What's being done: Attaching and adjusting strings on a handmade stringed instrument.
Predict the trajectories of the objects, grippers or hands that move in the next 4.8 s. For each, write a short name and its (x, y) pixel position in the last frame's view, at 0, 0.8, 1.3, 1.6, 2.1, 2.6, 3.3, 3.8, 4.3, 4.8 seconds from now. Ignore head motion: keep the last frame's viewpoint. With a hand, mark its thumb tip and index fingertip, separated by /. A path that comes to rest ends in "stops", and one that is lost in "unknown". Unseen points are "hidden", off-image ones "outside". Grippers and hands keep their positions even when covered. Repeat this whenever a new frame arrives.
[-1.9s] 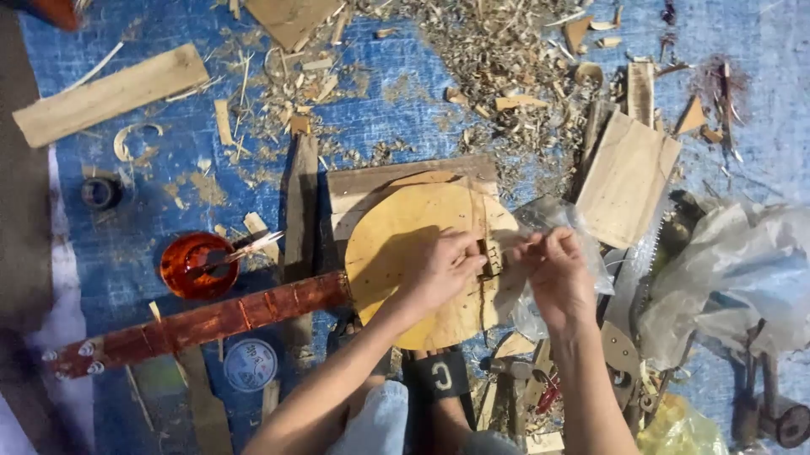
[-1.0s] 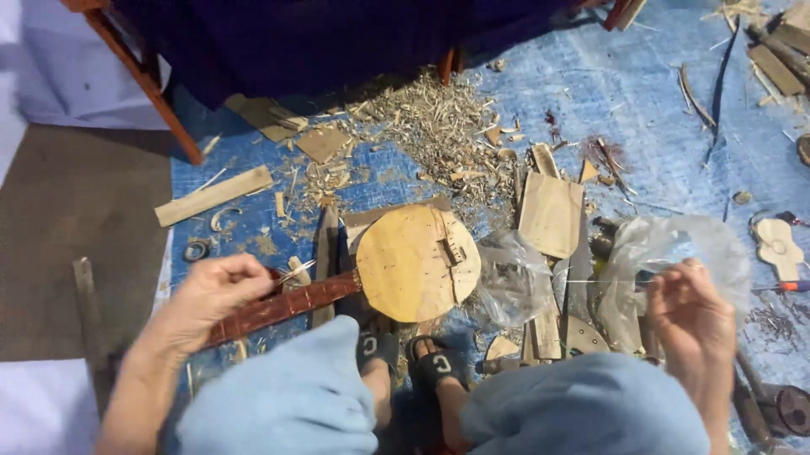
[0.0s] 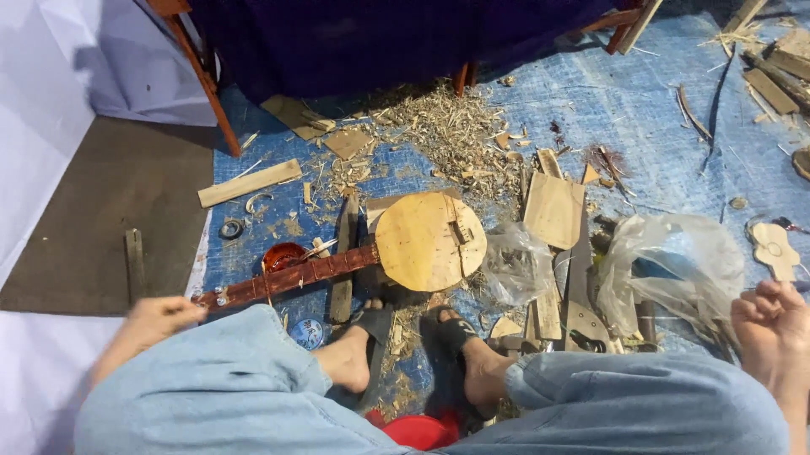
round-bodied wooden lute with red neck: (405, 246) (405, 246) (399, 257) (394, 239) (395, 230) (391, 223) (392, 201) (389, 189) stops
thin clear instrument string: (645, 301) (499, 255) (477, 260) (471, 255) (462, 233) (454, 238) (474, 234) (463, 244) (439, 225) (405, 231)
left hand: (201, 316)/(201, 317) (317, 310)/(317, 309) (323, 294)/(329, 294) (319, 273)/(316, 273) (312, 277)/(308, 271) (311, 272)/(310, 267) (311, 266)/(310, 261) (311, 278)/(305, 274) (341, 251)/(333, 237) (363, 240)/(363, 230)
right hand: (782, 282)/(784, 283) (504, 256)/(502, 258) (477, 260)/(477, 262) (473, 256)/(472, 256) (464, 237)/(460, 231) (457, 235)/(457, 234) (481, 235)/(478, 235) (470, 245)/(467, 245) (451, 227)/(445, 222) (441, 227)/(441, 232)

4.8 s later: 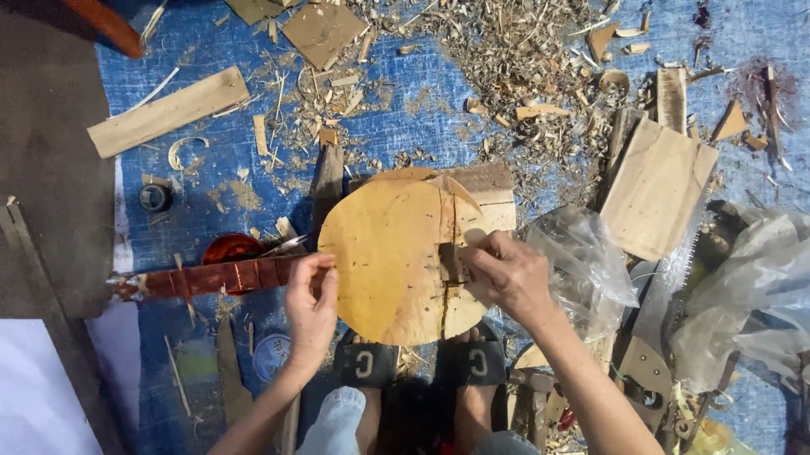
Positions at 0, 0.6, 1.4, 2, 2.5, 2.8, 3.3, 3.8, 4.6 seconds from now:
round-bodied wooden lute with red neck: (364, 260) (364, 260) (349, 271) (367, 269) (388, 243) (388, 241) (394, 241) (384, 245) (386, 242)
thin clear instrument string: (405, 257) (447, 265) (475, 280) (500, 273) (520, 247) (521, 249) (519, 250) (515, 250) (537, 256)
left hand: (335, 272)/(335, 256) (427, 277)/(429, 257) (239, 307)/(218, 309) (228, 288)/(248, 277) (266, 258)/(269, 250) (280, 274)/(225, 247) (278, 281)/(244, 248) (294, 326)/(252, 266) (397, 296)/(403, 250)
right hand: (466, 253)/(465, 258) (463, 271)/(469, 261) (481, 285)/(487, 281) (503, 276)/(496, 279) (518, 243)/(512, 254) (523, 245)/(516, 258) (517, 246)/(512, 258) (518, 253)/(514, 264) (538, 260)/(539, 254)

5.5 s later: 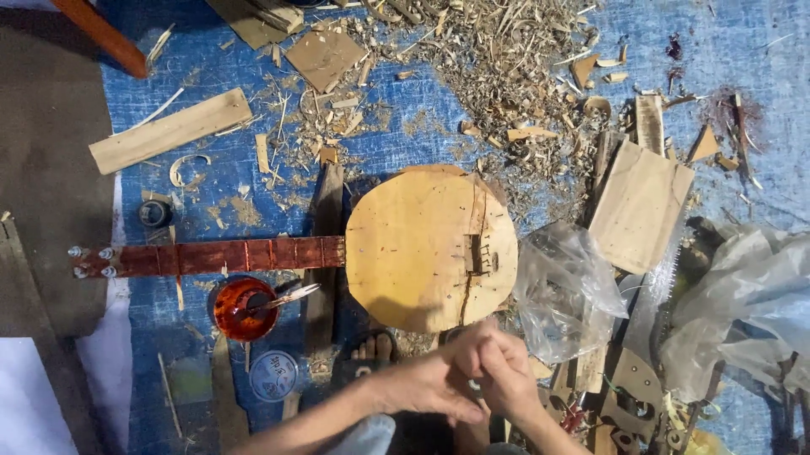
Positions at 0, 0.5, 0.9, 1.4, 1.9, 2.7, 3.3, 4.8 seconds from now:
thin clear instrument string: (478, 360) (457, 343) (441, 318) (427, 301) (456, 330) (470, 341) (483, 345) (480, 354)
left hand: (471, 419)/(502, 348) (441, 343)/(452, 343) (428, 321)/(441, 321) (416, 306)/(433, 304) (448, 331)/(451, 341) (464, 347)/(470, 355) (470, 357)/(471, 354) (482, 362)/(479, 333)
right hand: (482, 346)/(474, 373) (519, 267)/(531, 236) (505, 267)/(501, 255) (505, 265)/(505, 258) (500, 303)/(507, 269) (463, 350)/(466, 315) (486, 351)/(484, 351) (483, 363)/(483, 360)

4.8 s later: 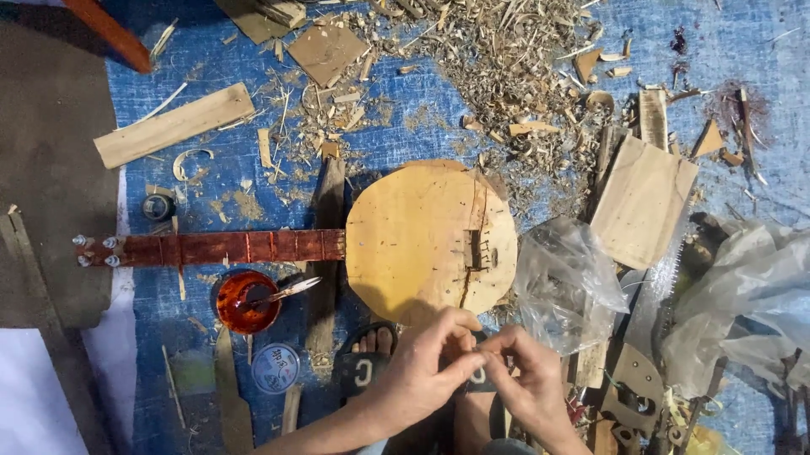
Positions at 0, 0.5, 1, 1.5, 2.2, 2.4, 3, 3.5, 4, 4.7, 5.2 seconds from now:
thin clear instrument string: (478, 351) (475, 336) (461, 347) (469, 329) (493, 260) (490, 230) (485, 224) (485, 231) (483, 228) (483, 230) (492, 233)
left hand: (480, 360)/(477, 331) (471, 337)/(469, 336) (457, 328)/(460, 322) (460, 340)/(465, 307) (486, 263)/(487, 264) (486, 231)/(486, 223) (471, 231)/(476, 219) (465, 234)/(469, 230) (471, 232)/(468, 238) (473, 231)/(471, 237) (483, 235)/(480, 232)
right hand: (481, 361)/(481, 358) (479, 353)/(481, 348) (459, 363)/(462, 363) (473, 345)/(473, 339) (493, 270)/(495, 274) (494, 239)/(498, 242) (488, 231)/(494, 232) (487, 234)/(496, 229) (492, 233)/(482, 229) (484, 238)/(480, 236) (501, 225)/(504, 229)

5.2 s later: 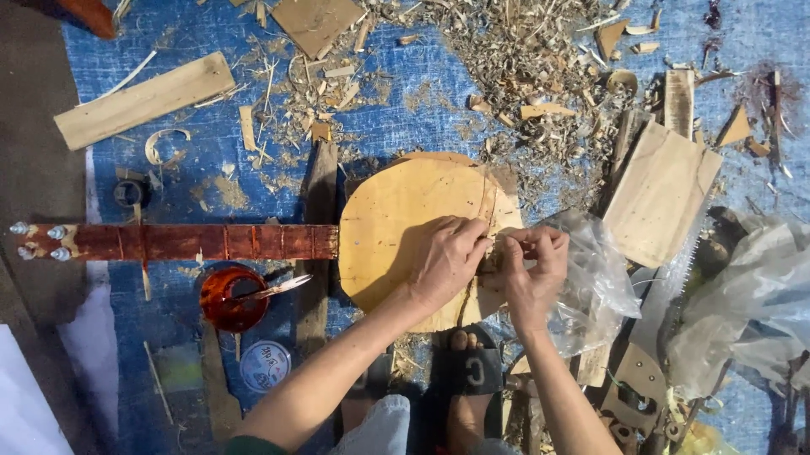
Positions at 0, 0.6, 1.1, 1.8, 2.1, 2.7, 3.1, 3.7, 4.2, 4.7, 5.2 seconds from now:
thin clear instrument string: (497, 239) (500, 233) (498, 232) (513, 276) outside outside outside outside outside outside outside
left hand: (487, 239)/(484, 237) (491, 233)/(492, 229) (488, 234)/(487, 235) (501, 290)/(499, 287) outside outside outside outside outside outside outside
right hand: (507, 232)/(510, 236) (502, 233)/(508, 234) (501, 234)/(508, 234) (528, 270)/(537, 267) outside/(645, 454) outside outside outside outside outside outside

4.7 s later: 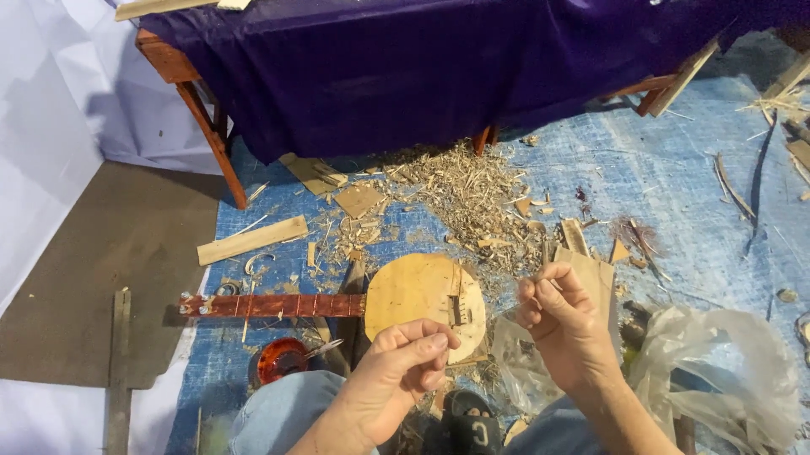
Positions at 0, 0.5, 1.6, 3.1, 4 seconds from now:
thin clear instrument string: (491, 316) (464, 317) (481, 322) (423, 313) (529, 371)
small red-handled scissors: hidden hidden hidden outside (545, 396)
left hand: (442, 342)/(451, 339) (425, 318)/(437, 292) (466, 342)/(475, 338) (408, 314)/(412, 305) (523, 379)/(532, 379)
right hand: (544, 285)/(547, 282) (496, 322)/(502, 318) (494, 301)/(498, 299) outside (551, 419)/(541, 385)

